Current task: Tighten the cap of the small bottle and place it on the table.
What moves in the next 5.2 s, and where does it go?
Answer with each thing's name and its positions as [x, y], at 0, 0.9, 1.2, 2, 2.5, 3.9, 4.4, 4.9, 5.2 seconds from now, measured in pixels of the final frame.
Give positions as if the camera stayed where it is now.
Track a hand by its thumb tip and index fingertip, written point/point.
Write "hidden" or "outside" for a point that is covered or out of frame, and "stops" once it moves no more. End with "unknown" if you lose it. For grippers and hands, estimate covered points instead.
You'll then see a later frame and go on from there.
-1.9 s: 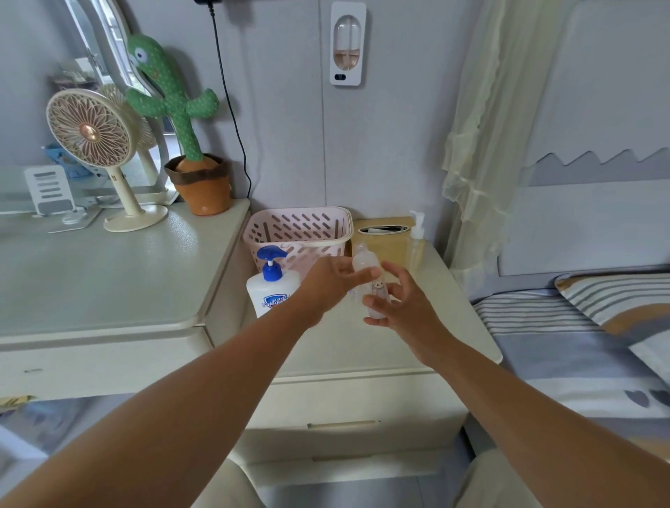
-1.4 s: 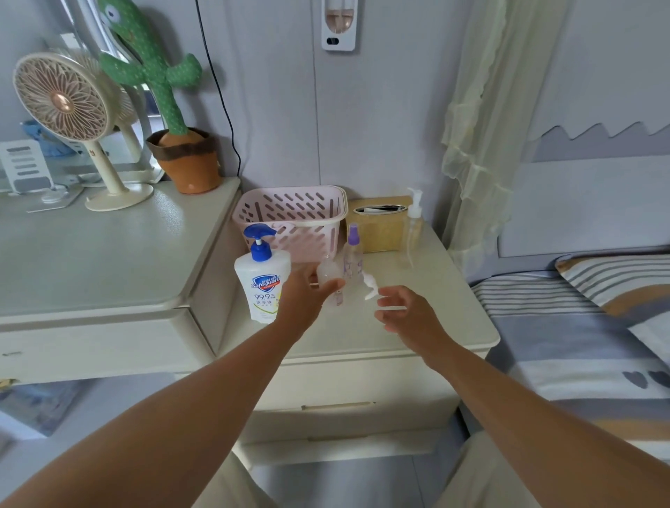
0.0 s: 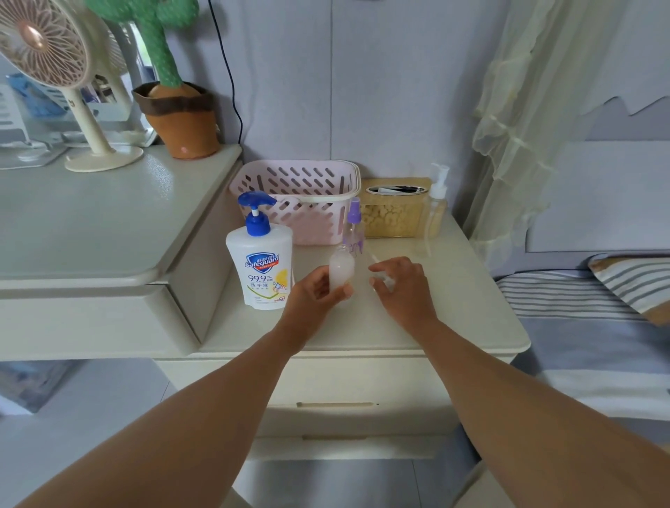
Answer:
small frosted white bottle: [341, 269] [339, 280] [338, 284] stops
white pump cap with tube: [386, 281] [380, 314] [388, 309] [392, 179] [351, 208] [340, 250] stops
left hand: [351, 288]/[346, 273] [349, 300]/[345, 285] stops
right hand: [373, 279]/[372, 269] [395, 310]/[382, 303] [403, 308]/[391, 300] [391, 186]/[383, 179] [349, 218]/[344, 214] [337, 264]/[328, 253] [341, 262]/[337, 246] [331, 263]/[329, 250] [333, 266]/[329, 244]

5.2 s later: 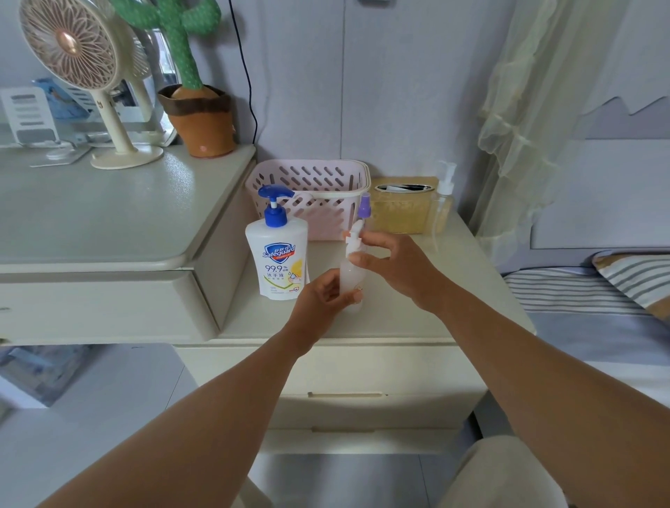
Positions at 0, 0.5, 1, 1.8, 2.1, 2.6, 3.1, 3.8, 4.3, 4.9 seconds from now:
small frosted white bottle: [352, 279] [352, 279] [351, 280] [350, 278] [351, 280] [358, 282] [361, 282] stops
left hand: [362, 293]/[357, 277] [361, 294]/[357, 278] [361, 294]/[357, 278] [361, 295]/[356, 279] [367, 296]/[353, 273] [376, 283]/[363, 254] [370, 288]/[375, 260] [375, 294]/[373, 260] [370, 285]/[376, 261] [372, 284]/[373, 259]
right hand: [348, 255]/[344, 235] [351, 252]/[345, 239] [343, 255]/[351, 244] [349, 251]/[349, 241] [348, 256]/[356, 253] [353, 255]/[356, 250] [358, 255]/[360, 251] [358, 258]/[360, 253] [361, 256]/[367, 253] [377, 257]/[376, 240]

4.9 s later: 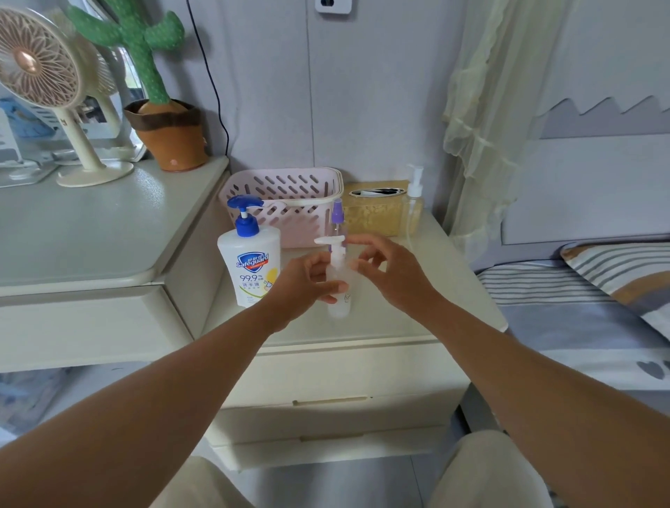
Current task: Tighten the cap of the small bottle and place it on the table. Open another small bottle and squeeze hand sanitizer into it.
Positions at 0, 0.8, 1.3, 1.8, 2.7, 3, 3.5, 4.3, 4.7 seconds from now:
small frosted white bottle: [338, 288] [379, 242] [382, 237] [374, 234] stops
white pump cap with tube: [335, 245] [372, 209] [375, 204] stops
small clear bottle with purple print: [337, 229] [337, 229] [337, 229] [337, 229] [333, 269] [330, 279] [317, 287] [291, 291] [289, 292]
purple spray cap with tube: [337, 212] [337, 212] [337, 212] [337, 212] [331, 241] [334, 252] [351, 253] [334, 268] [332, 274]
left hand: [346, 287]/[346, 263] [382, 242]/[367, 220] [383, 236]/[367, 210] [345, 246]/[320, 233] [348, 275]/[333, 273] [347, 287]/[334, 279] [346, 290]/[332, 278] [322, 307]/[309, 275] [318, 310]/[303, 274]
right hand: [349, 261]/[348, 244] [407, 268]/[402, 272] [405, 271]/[402, 274] [398, 273]/[397, 278] [392, 284]/[388, 288] [337, 264]/[352, 262] [332, 241]/[352, 275] [314, 280]/[320, 264] [316, 277]/[324, 275]

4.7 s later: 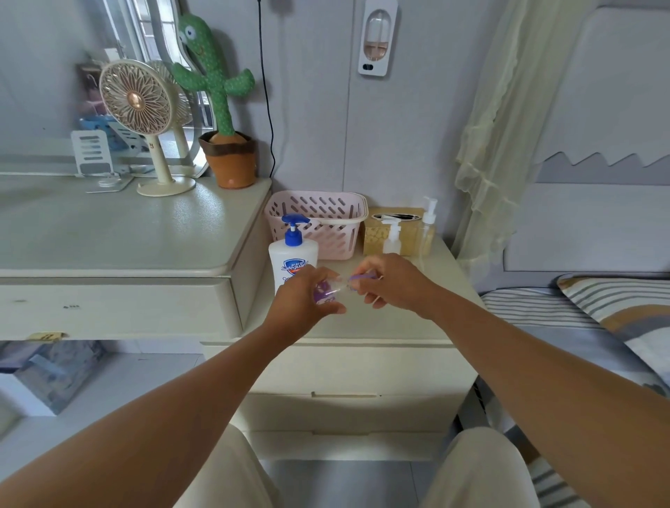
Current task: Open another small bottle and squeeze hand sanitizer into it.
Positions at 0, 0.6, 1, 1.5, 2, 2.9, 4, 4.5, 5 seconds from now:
small clear bottle with purple print: [328, 290] [328, 292] [318, 299] [323, 292] [350, 278] [368, 276] [372, 267] [360, 255] [357, 253]
purple spray cap with tube: [363, 278] [359, 285] [374, 272] [418, 263] [438, 284] [407, 282] hidden hidden hidden
left hand: [348, 306]/[338, 278] [346, 311]/[337, 280] [335, 309]/[328, 284] [337, 306]/[326, 290] [365, 288]/[355, 272] [377, 295]/[370, 278] [381, 299]/[370, 280] [306, 241]/[309, 236] [295, 210]/[310, 222]
right hand: [350, 279]/[355, 279] [347, 268]/[355, 281] [364, 281]/[362, 272] [401, 263]/[406, 258] [430, 285]/[434, 279] [404, 280]/[415, 279] [367, 275]/[373, 268] [353, 265]/[364, 261] [347, 261]/[360, 254]

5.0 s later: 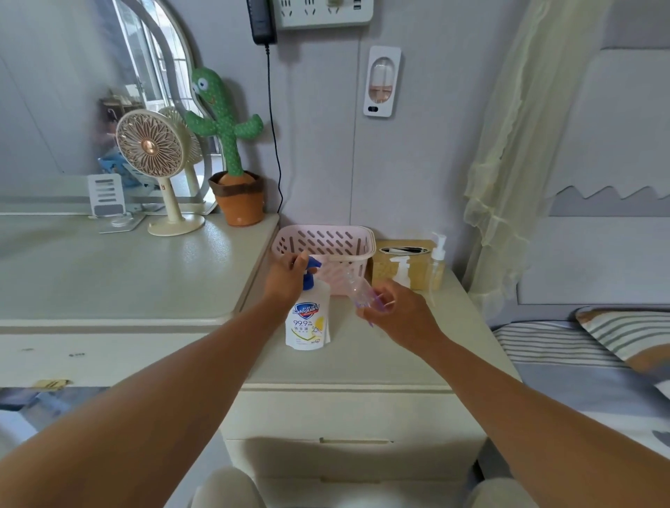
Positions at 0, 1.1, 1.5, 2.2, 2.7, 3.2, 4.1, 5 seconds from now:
white hand sanitizer bottle with blue pump: [308, 312] [330, 325] [328, 326] [324, 329] [322, 329] [323, 329] [319, 329] [316, 330]
left hand: [303, 253]/[319, 265] [352, 241]/[343, 254] [345, 257]/[340, 259] [342, 267]/[340, 264] [346, 264]/[339, 266] [333, 266]/[341, 258] [331, 260]/[330, 255] [334, 263]/[322, 269]

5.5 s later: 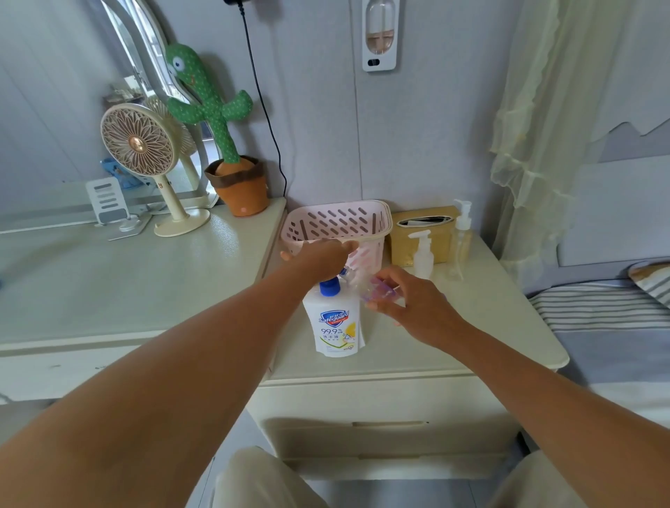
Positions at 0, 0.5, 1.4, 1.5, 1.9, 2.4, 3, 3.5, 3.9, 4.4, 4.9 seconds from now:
left hand: [345, 246]/[339, 247] [348, 243]/[340, 252] [347, 243]/[341, 230] [349, 240]/[341, 228] [346, 245]/[343, 232] [348, 243]/[344, 232] [348, 244]/[345, 231] [350, 236]/[342, 224] [351, 235]/[341, 223] [349, 240]/[340, 229] [348, 242]/[343, 232]

